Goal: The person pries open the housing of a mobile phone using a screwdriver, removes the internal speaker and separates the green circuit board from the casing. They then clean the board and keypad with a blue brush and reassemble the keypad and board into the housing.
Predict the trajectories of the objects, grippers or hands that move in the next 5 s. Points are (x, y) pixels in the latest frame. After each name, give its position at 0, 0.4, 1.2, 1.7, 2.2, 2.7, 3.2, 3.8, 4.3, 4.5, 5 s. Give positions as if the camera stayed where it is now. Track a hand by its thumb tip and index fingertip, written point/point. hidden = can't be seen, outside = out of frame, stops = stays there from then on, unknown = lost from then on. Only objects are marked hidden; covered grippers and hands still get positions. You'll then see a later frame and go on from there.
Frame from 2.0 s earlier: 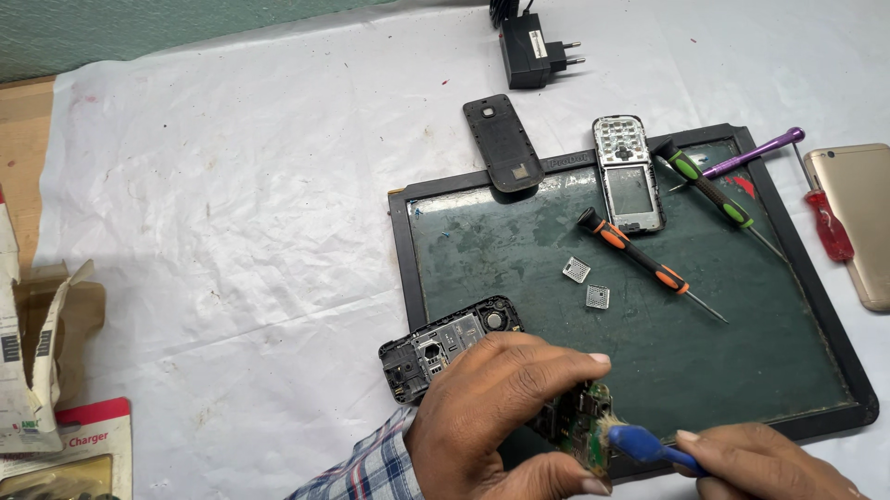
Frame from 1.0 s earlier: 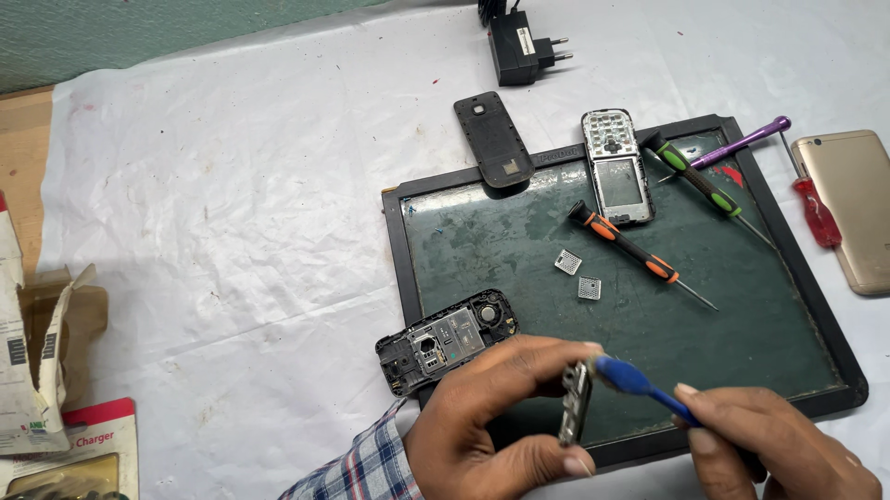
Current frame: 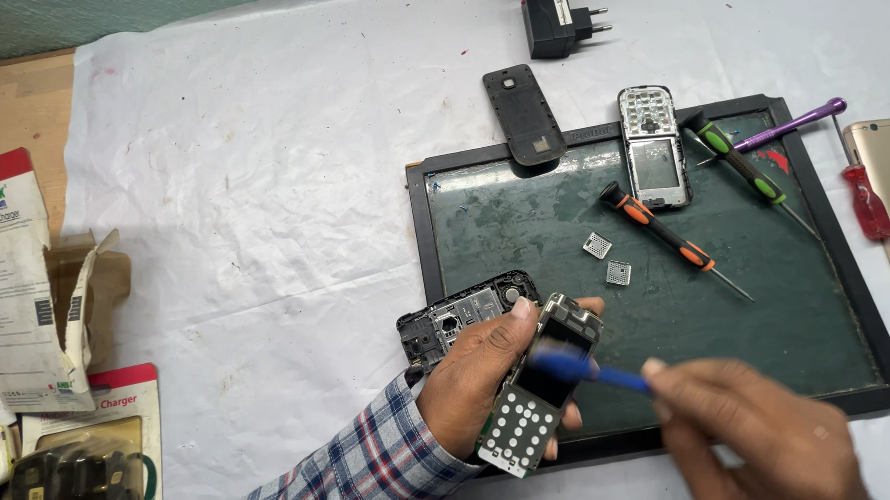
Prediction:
blue toothbrush: (626, 379) (640, 355) (810, 338) (622, 410) (617, 410) (624, 421) (624, 433) (610, 414) (564, 470) (605, 467) (579, 469)
phone circuit board with screen and keypad: (541, 386) (545, 392) (560, 397) (552, 391) (548, 394) (545, 392) (545, 395) (541, 378) (529, 371) (522, 361) (526, 369)
left hand: (517, 299)/(583, 309) (523, 300)/(594, 316) (533, 329)/(604, 336) (532, 308)/(594, 300) (511, 292)/(595, 306) (518, 300)/(585, 301) (523, 309)/(583, 307) (511, 288)/(577, 284) (498, 285)/(567, 273) (485, 277)/(554, 265) (491, 285)/(559, 273)
right hand: (665, 409)/(649, 367) (686, 385)/(680, 361) (801, 367)/(784, 337) (678, 451)/(651, 400) (665, 442)/(641, 391) (668, 444)/(642, 393) (666, 452)/(642, 405) (649, 439)/(635, 399) (621, 495)/(603, 453) outside/(627, 449) (637, 498)/(616, 451)

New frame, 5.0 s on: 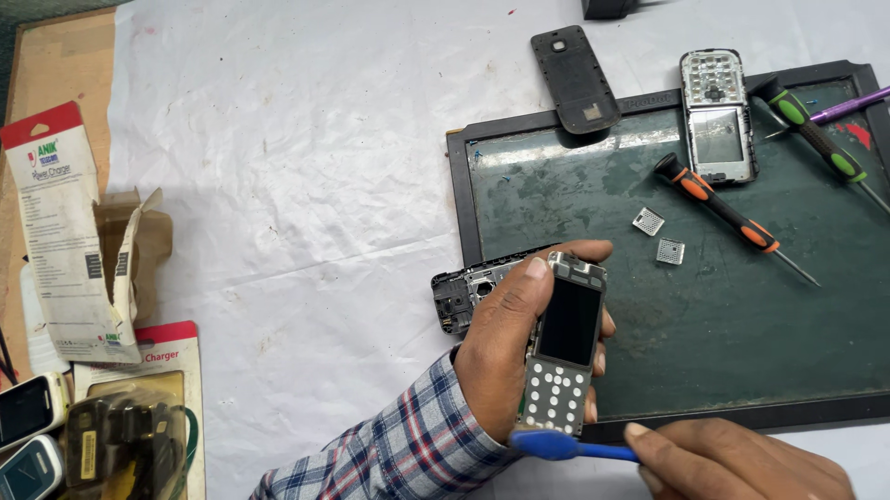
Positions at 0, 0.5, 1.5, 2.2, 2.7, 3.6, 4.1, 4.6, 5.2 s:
blue toothbrush: (606, 451) (605, 446) (659, 398) (741, 381) (830, 210) (757, 259) stops
phone circuit board with screen and keypad: (563, 347) (563, 347) (568, 350) (587, 346) (598, 333) (624, 313) (628, 308) (633, 319) (639, 321)
left hand: (532, 258)/(602, 250) (534, 262)/(600, 254) (548, 269)/(601, 249) (570, 287)/(586, 250) (579, 358)/(589, 251) (597, 323)/(587, 215) (603, 323)/(587, 225) (604, 334)/(604, 295) (611, 346)/(597, 322)
right hand: (665, 484)/(646, 436) (660, 485)/(641, 433) (701, 422)/(698, 389) (762, 401)/(742, 371) (826, 234)/(813, 211) (710, 347)/(720, 275) (647, 403)/(675, 300) (663, 360)/(660, 331) (659, 364)/(658, 336)

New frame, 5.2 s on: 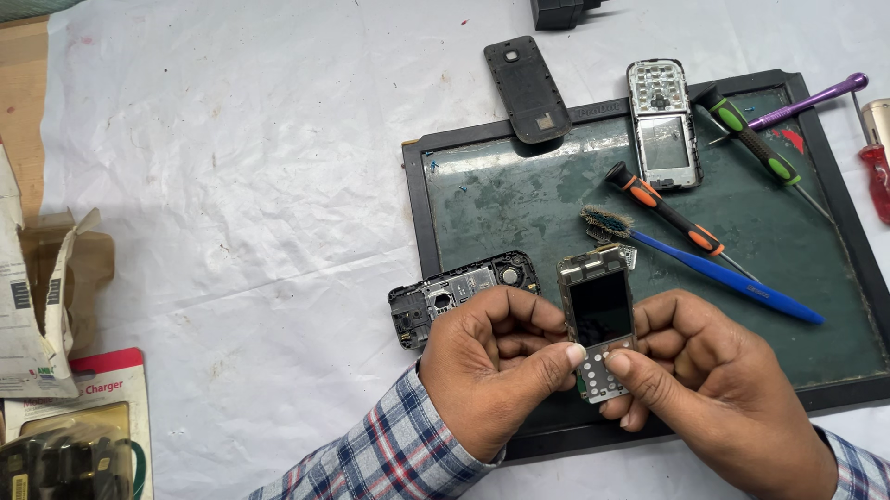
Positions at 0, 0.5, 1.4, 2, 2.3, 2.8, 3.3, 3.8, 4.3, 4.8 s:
phone circuit board with screen and keypad: (601, 324) (603, 337) (603, 340) (600, 324) (605, 311) (608, 329) (596, 330) (605, 338) (602, 327) (610, 355)
left hand: (573, 351)/(560, 327) (581, 368)/(568, 337) (578, 368)/(566, 343) (574, 349)/(560, 326) (581, 361)/(577, 348) (563, 319)/(558, 253) (577, 337)/(567, 271) (568, 321)/(566, 260) (576, 334)/(571, 257) (619, 419)/(598, 300)
right hand: (622, 365)/(622, 337) (629, 375)/(622, 356) (627, 376)/(619, 360) (623, 366)/(618, 330) (612, 381)/(611, 301) (633, 386)/(618, 317) (637, 370)/(613, 320) (664, 339)/(616, 311) (631, 386)/(612, 309) (631, 422)/(607, 326)

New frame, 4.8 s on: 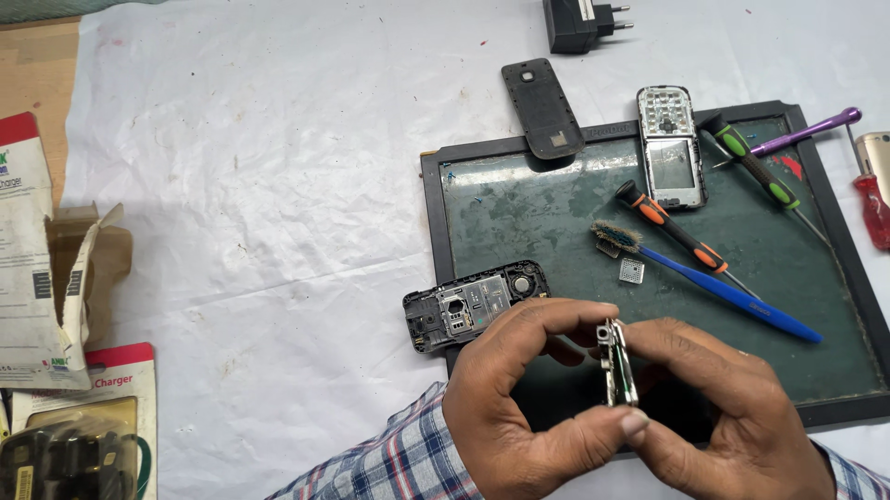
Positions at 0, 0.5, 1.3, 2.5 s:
phone circuit board with screen and keypad: (616, 367) (616, 365) (615, 370) (632, 416)
left hand: (628, 427)/(607, 312) (633, 435)/(605, 308) (643, 431)/(614, 310) (643, 463)/(649, 391)
right hand: (634, 435)/(611, 339) (633, 433)/(612, 342) (656, 423)/(624, 343) (696, 399)/(662, 375)

